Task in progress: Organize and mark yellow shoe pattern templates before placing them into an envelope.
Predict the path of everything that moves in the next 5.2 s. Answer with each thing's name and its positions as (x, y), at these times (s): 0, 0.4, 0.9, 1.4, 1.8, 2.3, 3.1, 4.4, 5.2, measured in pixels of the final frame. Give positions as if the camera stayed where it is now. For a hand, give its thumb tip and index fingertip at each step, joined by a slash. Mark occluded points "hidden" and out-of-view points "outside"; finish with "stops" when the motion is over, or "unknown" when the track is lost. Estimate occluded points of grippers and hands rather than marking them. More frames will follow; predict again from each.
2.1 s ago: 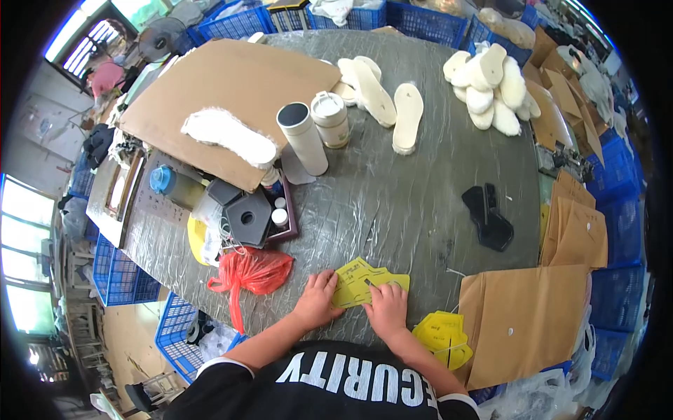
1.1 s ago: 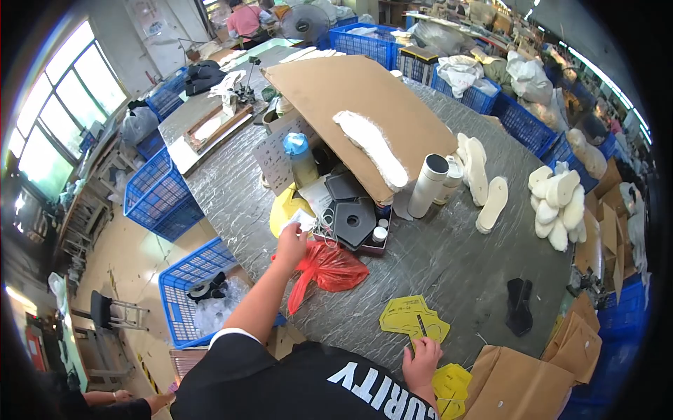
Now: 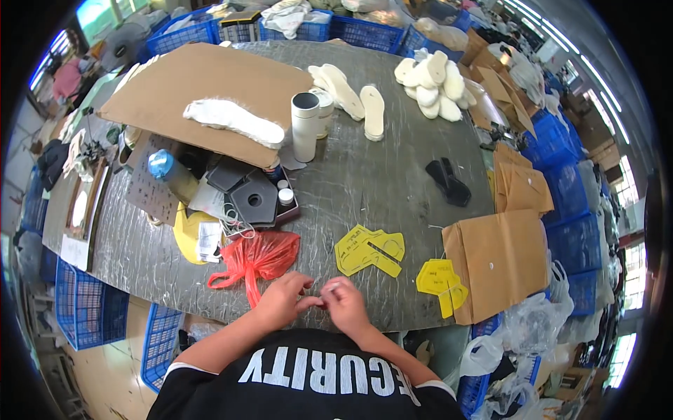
white marking pen: (328, 290) (376, 303) hidden hidden hidden hidden hidden hidden hidden
left hand: (316, 298)/(307, 289) (338, 315)/(332, 314) (338, 283)/(332, 246) (343, 283)/(327, 239) (342, 283)/(328, 239) (340, 282)/(330, 241) (339, 281)/(336, 250) unknown
right hand: (322, 292)/(323, 289) (382, 299)/(377, 299) (372, 273)/(381, 255) (373, 274)/(380, 258) (374, 274)/(381, 258) (372, 274)/(379, 259) (370, 274)/(376, 259) (374, 276)/(371, 252) (373, 274)/(370, 252)

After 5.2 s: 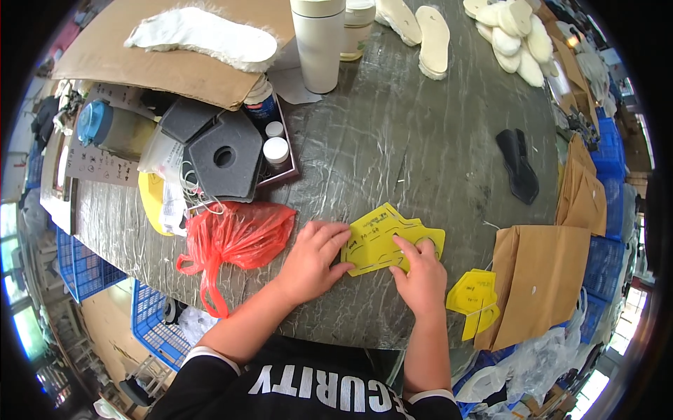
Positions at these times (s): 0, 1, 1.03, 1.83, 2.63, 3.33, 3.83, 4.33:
yellow slotted shoe template: (388, 239) (361, 251) (362, 255) (366, 259) (371, 263) stops
left hand: (348, 268)/(348, 233) (340, 288)/(340, 293) (343, 292)/(344, 297) (351, 313)/(362, 299) (324, 264)/(327, 243) (325, 263)/(329, 247) (343, 288)/(348, 269) (342, 285)/(349, 270)
right hand: (395, 271)/(398, 242) (383, 294)/(397, 280) (383, 294)/(396, 280) (381, 301)/(399, 262) (392, 304)/(404, 258) (390, 304)/(403, 258) (389, 304)/(403, 258) (388, 308)/(396, 261)

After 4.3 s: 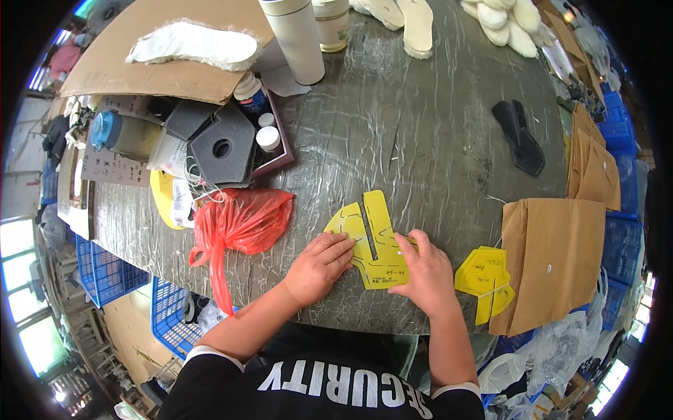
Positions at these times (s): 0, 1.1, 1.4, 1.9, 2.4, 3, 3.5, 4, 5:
white marking pen: hidden hidden hidden (385, 277) (373, 273) (382, 284) (382, 283) (442, 270) (435, 281)
right hand: (395, 291)/(398, 241) (385, 289)/(379, 266) (393, 281)/(398, 264) (375, 273)/(380, 271) (365, 270)/(369, 268) (372, 281)/(377, 281) (371, 278)/(376, 279) (432, 262)/(435, 264) (423, 273)/(429, 277)

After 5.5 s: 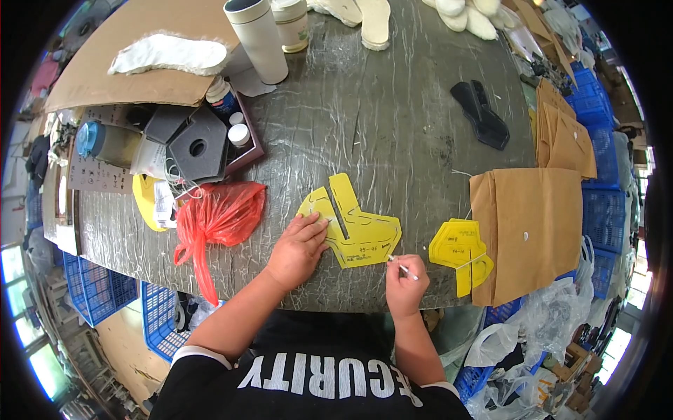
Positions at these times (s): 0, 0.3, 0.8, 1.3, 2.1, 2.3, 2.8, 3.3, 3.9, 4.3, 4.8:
white marking pen: (404, 269) (401, 270) (415, 244) (374, 220) (382, 225) (387, 229) (402, 228) (419, 230) (402, 230) (386, 226) (411, 230)
right hand: (393, 262)/(398, 264) (393, 264)/(397, 265) (403, 237)/(406, 239) (364, 217)/(367, 219) (370, 221)/(375, 224) (377, 224)/(381, 226) (390, 224)/(394, 228) (406, 225)/(410, 230) (392, 226)/(394, 229) (377, 223)/(380, 225) (399, 226)/(402, 231)

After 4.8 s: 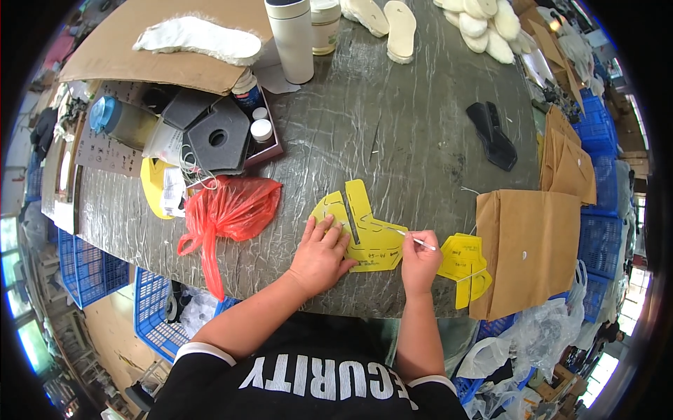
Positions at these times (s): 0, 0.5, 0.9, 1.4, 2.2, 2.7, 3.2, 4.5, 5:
yellow slotted shoe template: (358, 229) (355, 226) (343, 220) (346, 222) (347, 225) (345, 224) (362, 224) (364, 232) (361, 212)
white marking pen: (417, 240) (372, 223) (352, 202) (358, 205) (361, 203) (355, 206) (363, 251) (421, 250) (422, 252)
right hand: (406, 235)/(409, 241) (363, 219)/(366, 221) (339, 202)/(343, 204) (346, 204)/(350, 209) (349, 202)/(355, 206) (347, 204)/(353, 207) (353, 248)/(359, 249) (411, 253)/(415, 242) (406, 252)/(410, 241)

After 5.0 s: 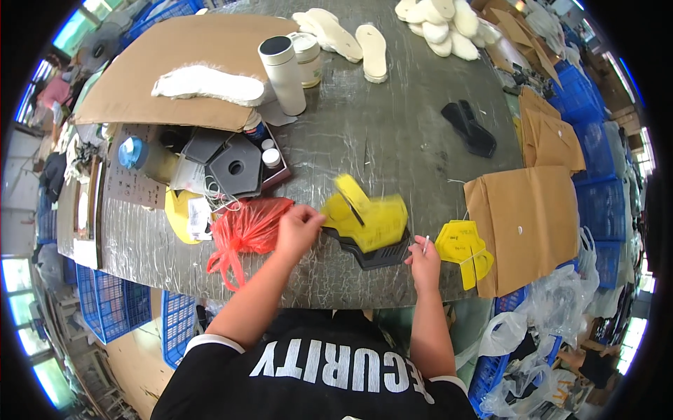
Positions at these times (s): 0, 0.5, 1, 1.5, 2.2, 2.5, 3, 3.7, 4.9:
yellow slotted shoe template: (365, 216) (316, 143) (337, 145) (348, 136) (348, 136) (348, 136) (357, 138) (361, 235) (352, 220)
black fabric shoe upper piece: (372, 250) (366, 234) (356, 238) (337, 230) (337, 234) (370, 214) (389, 178) (389, 178) hidden
white marking pen: (425, 245) (420, 236) (414, 235) (389, 249) (415, 247) (428, 243) (423, 250) (413, 230) (398, 221)
left hand: (319, 216)/(313, 217) (268, 170)/(273, 172) (290, 172)/(293, 172) (356, 247)/(349, 244) (302, 228)/(307, 219) (312, 212)/(312, 207) (340, 137)/(337, 126) (327, 234)/(337, 216) (360, 254)/(360, 236)
right hand: (411, 247)/(413, 238) (404, 248)/(412, 242) (397, 245)/(406, 237) (373, 257)/(377, 249) (396, 254)/(398, 253) (412, 246)/(413, 238) (405, 251)/(406, 247) (387, 231)/(387, 225) (391, 227)/(398, 222)

